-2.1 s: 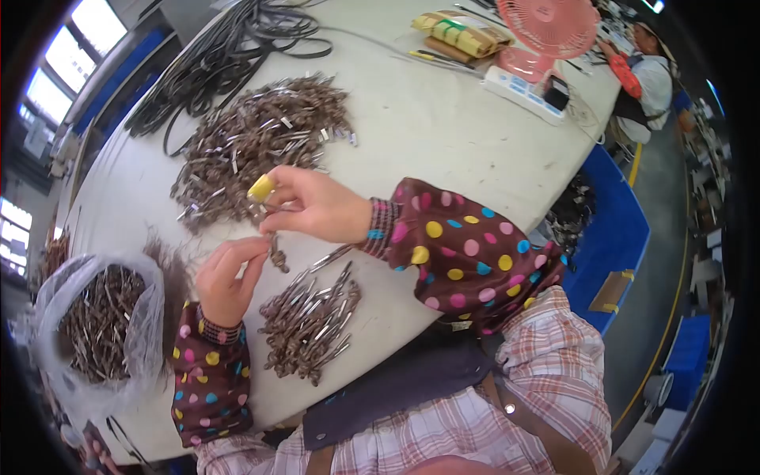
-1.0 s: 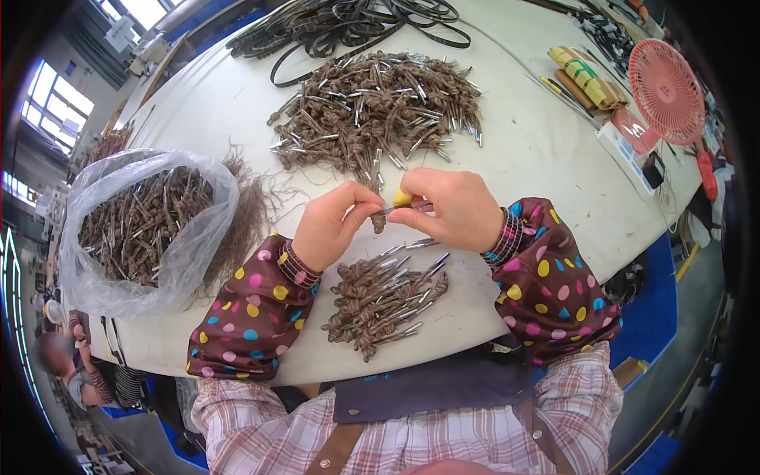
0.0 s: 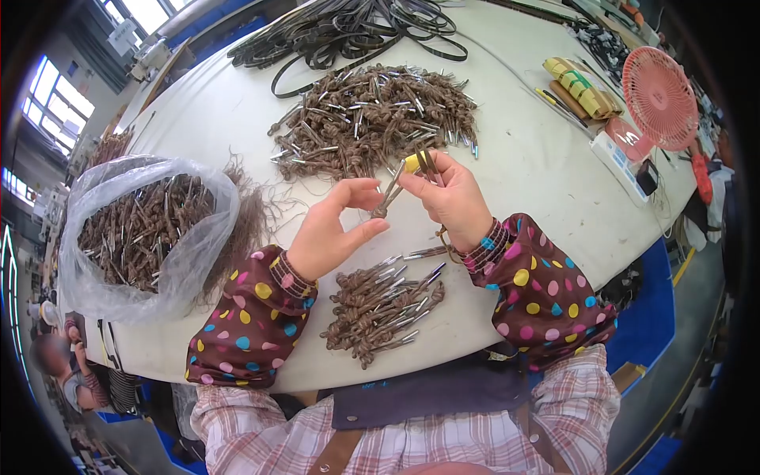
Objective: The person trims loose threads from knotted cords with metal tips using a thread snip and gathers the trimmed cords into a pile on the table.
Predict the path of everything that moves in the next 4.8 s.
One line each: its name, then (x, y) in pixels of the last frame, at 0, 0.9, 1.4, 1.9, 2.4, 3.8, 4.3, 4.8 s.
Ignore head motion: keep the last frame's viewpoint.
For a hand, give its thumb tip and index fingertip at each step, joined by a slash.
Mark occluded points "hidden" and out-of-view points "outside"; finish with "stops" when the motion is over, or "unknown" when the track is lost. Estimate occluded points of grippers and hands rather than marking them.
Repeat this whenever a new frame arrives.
thread snip: (430, 170) (402, 202) (404, 205) (403, 191) (401, 201) (409, 194) (436, 253) (423, 260)
knotted brown cord with metal tips: (388, 197) (370, 206) (372, 208) (371, 202) (371, 205) (379, 203) (411, 253) hidden
left hand: (375, 219)/(372, 188) (371, 216)/(377, 197) (372, 219)/(379, 200) (368, 214)/(375, 192) (371, 216)/(377, 194) (320, 217)/(321, 200) (302, 247)/(305, 224) (393, 379)/(389, 275)
right hand: (403, 178)/(406, 170) (397, 210)/(408, 196) (394, 213)/(406, 200) (389, 210)/(397, 177) (395, 209)/(404, 193) (398, 208)/(406, 208) (429, 264)/(436, 246) (414, 272)/(417, 254)

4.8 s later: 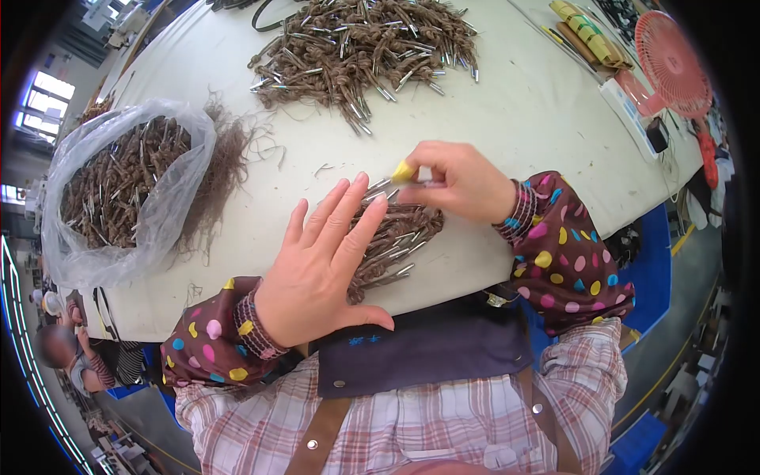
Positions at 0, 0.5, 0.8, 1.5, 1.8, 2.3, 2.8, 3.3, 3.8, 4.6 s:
thread snip: (418, 183) (460, 134) (459, 132) (456, 141) (461, 136) (455, 141) (455, 142) (454, 146) (465, 133) (467, 133)
bunch of knotted brown cords: (389, 241) (388, 203) (344, 164) (372, 192) (340, 145) (392, 172) (392, 172) (392, 172) (418, 184) (360, 151)
left hand: (385, 323)/(378, 196) (363, 228)/(389, 188) (341, 198)/(351, 143) (353, 214)/(378, 172) (355, 147)/(361, 103) (312, 243)/(315, 227) (270, 205)/(265, 196) (270, 148)/(265, 136) (429, 228)/(432, 153) (334, 178)/(340, 145)
right hand: (408, 196)/(411, 176) (444, 142)/(447, 142) (447, 140)/(451, 143) (441, 149)/(445, 148) (445, 142)/(447, 144) (441, 148)/(445, 149) (439, 150)/(446, 151) (439, 153)/(446, 150) (450, 138)/(453, 136) (450, 139)/(455, 143)

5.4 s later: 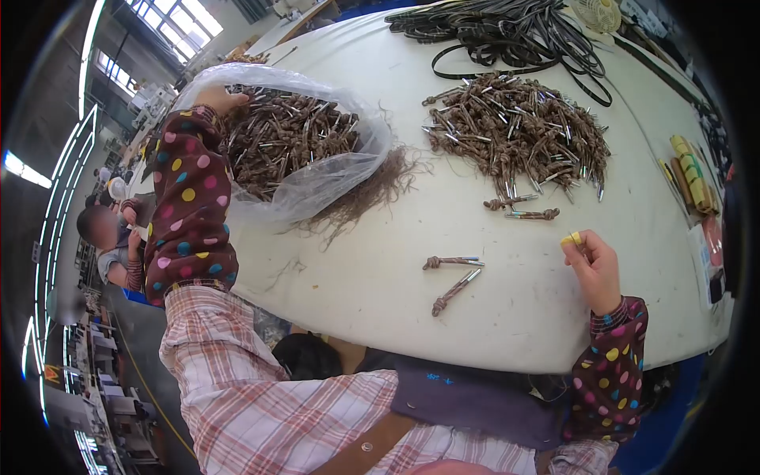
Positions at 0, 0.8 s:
knotted brown cord with metal tips: (451, 261) (477, 234)
knotted brown cord with metal tips: (455, 291) (474, 241)
left hand: (245, 97)/(229, 85) (457, 247)/(472, 233)

